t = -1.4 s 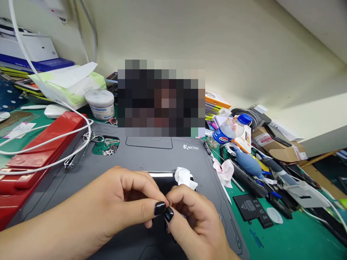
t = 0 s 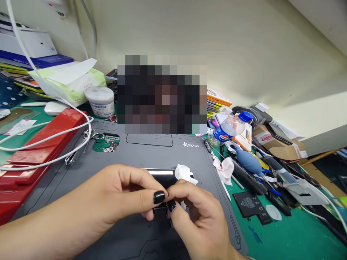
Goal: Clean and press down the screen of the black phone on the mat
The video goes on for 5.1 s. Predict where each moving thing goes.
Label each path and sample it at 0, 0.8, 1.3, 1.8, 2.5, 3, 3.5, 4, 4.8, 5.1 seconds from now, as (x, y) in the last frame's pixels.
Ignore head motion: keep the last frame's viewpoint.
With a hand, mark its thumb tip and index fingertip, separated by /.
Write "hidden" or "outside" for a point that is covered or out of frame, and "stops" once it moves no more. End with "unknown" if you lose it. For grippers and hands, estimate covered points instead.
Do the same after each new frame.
white cleaning wipe: (185, 175) (182, 186) (187, 177) (191, 167) (189, 175) (188, 179) (182, 187) (182, 188) (180, 186) (173, 186)
left hand: (163, 199)/(151, 217) (158, 166)/(150, 165) (157, 160)/(147, 158) unknown
right hand: (172, 201)/(161, 213) (191, 177)/(183, 179) (174, 243)/outside (208, 168)/(201, 173) (204, 172)/(197, 177) (194, 187)/(192, 197) (184, 184)/(178, 194) (185, 183)/(179, 190) (185, 189)/(175, 182) (175, 190)/(167, 187)

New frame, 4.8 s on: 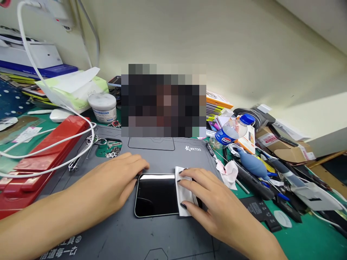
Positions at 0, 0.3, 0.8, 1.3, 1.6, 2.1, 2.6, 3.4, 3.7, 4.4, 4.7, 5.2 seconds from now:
white cleaning wipe: (183, 191) (175, 191) (144, 186) (149, 195) (162, 189) (147, 197) (149, 187) (153, 180) (150, 182) (160, 175) (151, 184) (152, 188)
left hand: (134, 176)/(143, 181) (133, 169)/(142, 173) (129, 163)/(142, 160) (131, 163)/(140, 165) (131, 164)/(140, 167) (130, 166)/(139, 170) (131, 166)/(139, 169) (129, 166)/(141, 167) (130, 166)/(140, 167) (130, 165)/(139, 170) stops
right hand: (188, 195)/(177, 188) (178, 196)/(169, 193) (149, 195)/(147, 204) (151, 199)/(150, 206) (157, 199)/(155, 196) (144, 217)/(140, 198) (137, 233)/(144, 194) (140, 222)/(136, 194) (141, 224)/(136, 194) (145, 224)/(141, 194) (140, 226)/(138, 192) (144, 226)/(139, 194)

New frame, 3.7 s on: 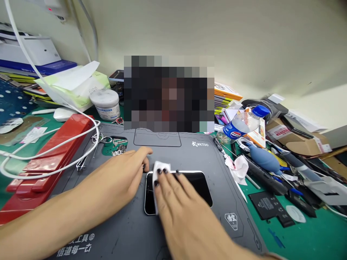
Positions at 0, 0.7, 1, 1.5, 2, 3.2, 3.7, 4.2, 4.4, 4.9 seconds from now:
white cleaning wipe: (159, 181) (168, 173) (159, 183) (161, 186) (181, 175) (192, 193) (216, 187) (218, 172) stops
left hand: (137, 164)/(148, 165) (138, 164)/(147, 167) (138, 163)/(146, 167) (138, 163)/(146, 167) (143, 166)/(150, 168) (139, 203)/(152, 181) (143, 203)/(151, 184) (144, 208)/(152, 185) (155, 192)/(153, 164) (130, 125)/(136, 129)
right hand: (151, 220)/(145, 190) (156, 220)/(149, 191) (151, 222)/(147, 189) (154, 222)/(148, 191) (161, 226)/(161, 191) (200, 239)/(188, 199) (223, 191)/(216, 201) (202, 161)/(194, 155) (182, 147)/(183, 137) (178, 142)/(179, 136)

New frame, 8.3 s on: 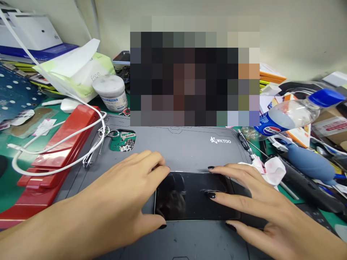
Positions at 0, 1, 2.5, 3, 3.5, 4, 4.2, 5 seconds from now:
left hand: (148, 209)/(161, 192) (152, 215)/(160, 198) (141, 209)/(160, 189) (145, 211)/(158, 192) (147, 211)/(158, 195) (148, 216)/(160, 194) (149, 216)/(161, 194) (151, 213)/(161, 195)
right hand: (231, 207)/(211, 199) (225, 210)/(208, 202) (229, 210)/(208, 206) (228, 211)/(207, 205) stops

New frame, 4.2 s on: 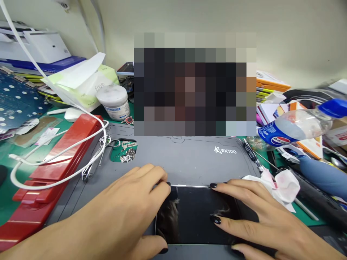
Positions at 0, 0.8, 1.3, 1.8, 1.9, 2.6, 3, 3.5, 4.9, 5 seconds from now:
left hand: (148, 237)/(162, 209) (151, 233)/(162, 212) (151, 233)/(161, 213) (150, 233)/(162, 212) (149, 232)/(161, 212) (147, 234)/(159, 213) (150, 231)/(160, 213) (148, 228)/(158, 219) (153, 226)/(163, 209) (154, 226)/(166, 207)
right hand: (233, 232)/(211, 221) (235, 235)/(212, 223) (239, 238)/(215, 226) (237, 233)/(215, 225) (238, 234)/(215, 227) (236, 232)/(213, 224) (237, 233)/(214, 225) (234, 232)/(213, 225) (233, 230)/(215, 229) (232, 232)/(216, 229)

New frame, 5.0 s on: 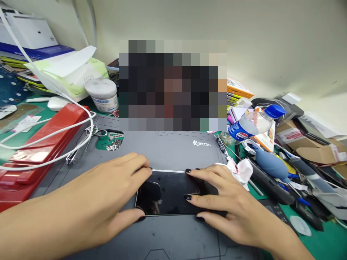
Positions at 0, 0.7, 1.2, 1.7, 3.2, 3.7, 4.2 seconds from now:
white cleaning wipe: (220, 165) (220, 165) (220, 165) (220, 165) (220, 165) (220, 165) (214, 177)
left hand: (136, 203)/(148, 188) (135, 204)/(145, 186) (137, 204)/(146, 184) (138, 203)/(148, 183) (135, 201)/(148, 182) (133, 201)/(147, 178) (127, 198)/(145, 173)
right hand: (199, 203)/(187, 202) (199, 205)/(188, 202) (202, 202)/(188, 201) (202, 201)/(187, 199) (195, 210)/(186, 204) (207, 210)/(208, 152) (222, 178)/(216, 180)

